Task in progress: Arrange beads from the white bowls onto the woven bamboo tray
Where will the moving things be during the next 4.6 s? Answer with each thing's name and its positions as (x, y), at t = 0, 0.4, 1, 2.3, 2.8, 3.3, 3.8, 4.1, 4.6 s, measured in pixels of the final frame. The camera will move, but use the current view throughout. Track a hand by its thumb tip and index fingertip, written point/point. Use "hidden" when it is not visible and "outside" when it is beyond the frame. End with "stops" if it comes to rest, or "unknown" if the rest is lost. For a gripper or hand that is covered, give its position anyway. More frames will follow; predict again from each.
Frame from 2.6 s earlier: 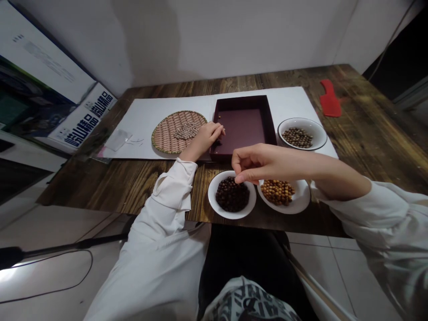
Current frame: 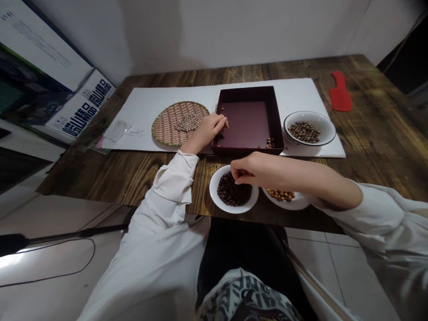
right hand: (238, 180)/(238, 183) (236, 170)/(229, 172) (232, 186)/(225, 185) (233, 174)/(217, 169) (227, 182)/(222, 178) (224, 177)/(223, 187) (224, 182)/(222, 190) (235, 175)/(226, 182) (236, 183)/(231, 193)

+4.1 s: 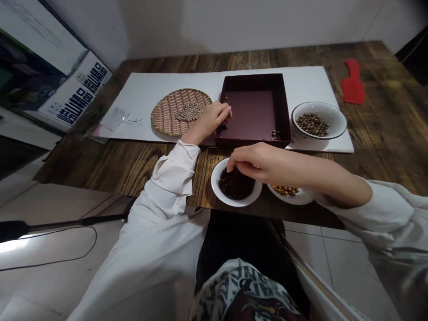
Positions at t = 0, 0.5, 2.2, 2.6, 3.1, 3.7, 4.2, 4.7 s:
right hand: (238, 167)/(229, 175) (239, 176)/(233, 185) unknown

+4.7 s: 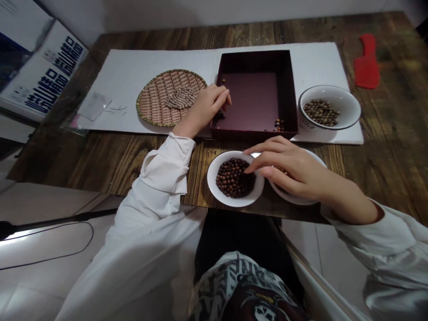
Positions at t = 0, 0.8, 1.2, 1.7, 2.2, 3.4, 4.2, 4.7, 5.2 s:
right hand: (259, 170)/(248, 173) (259, 170)/(250, 175) (252, 186)/(242, 180) (251, 188)/(241, 181) (254, 186)/(240, 182) (256, 180)/(244, 183) (258, 177)/(245, 178) (256, 179)/(243, 181) (258, 178)/(249, 183)

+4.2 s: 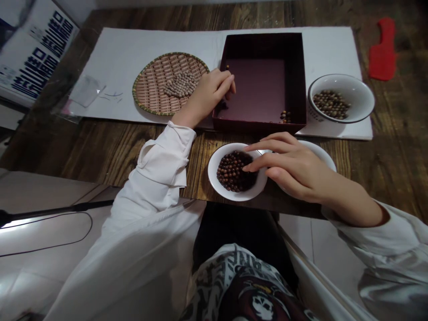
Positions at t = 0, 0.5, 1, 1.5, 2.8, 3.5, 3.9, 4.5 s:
right hand: (264, 170)/(248, 171) (261, 172)/(246, 175) (263, 171)/(252, 177) (270, 165)/(259, 176) (267, 163)/(253, 170) (257, 169)/(243, 166) (255, 173)/(241, 166) (255, 172)/(238, 160)

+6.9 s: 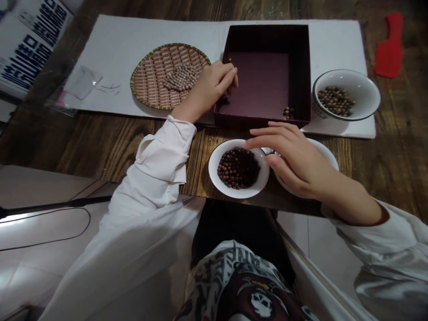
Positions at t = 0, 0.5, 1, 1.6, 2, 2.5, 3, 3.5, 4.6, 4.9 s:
left hand: (237, 69)/(235, 91) (237, 69)/(236, 92) (236, 69)/(236, 91) (237, 69)/(236, 90) (236, 69)/(236, 90) (237, 68)/(235, 91) (236, 69)/(236, 91) (237, 69)/(235, 92) (220, 88)/(231, 66) (220, 85)/(234, 55)
right hand: (264, 159)/(242, 149) (271, 172)/(257, 183) (267, 174)/(255, 182) (280, 151)/(265, 171) (267, 173)/(258, 183) (267, 173)/(255, 182) (280, 149)/(265, 168) (276, 150)/(260, 165) (353, 69)/(308, 113) (362, 18)/(306, 78)

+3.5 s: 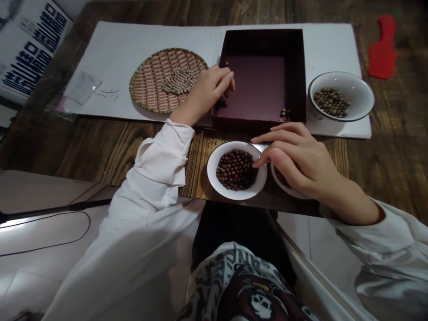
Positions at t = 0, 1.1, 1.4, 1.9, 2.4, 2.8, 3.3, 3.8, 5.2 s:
maroon square box: (260, 79) (257, 87) (259, 83) (267, 67) (265, 67) (265, 69) (264, 71) (263, 72) (258, 81)
left hand: (234, 73)/(233, 94) (218, 91)/(228, 70) (218, 88)/(231, 59) (218, 81)/(233, 50) (218, 83)/(228, 44) (218, 84)/(228, 45) (219, 84)/(231, 46) (217, 85)/(232, 51) (217, 89)/(234, 76)
right hand: (272, 152)/(258, 167) (343, 73)/(302, 116) (349, 25)/(300, 82) (297, 67)/(276, 97) (248, 124)/(232, 122) (245, 128)/(235, 123) (220, 127)/(213, 117) (241, 125)/(244, 131) (255, 112)/(265, 127)

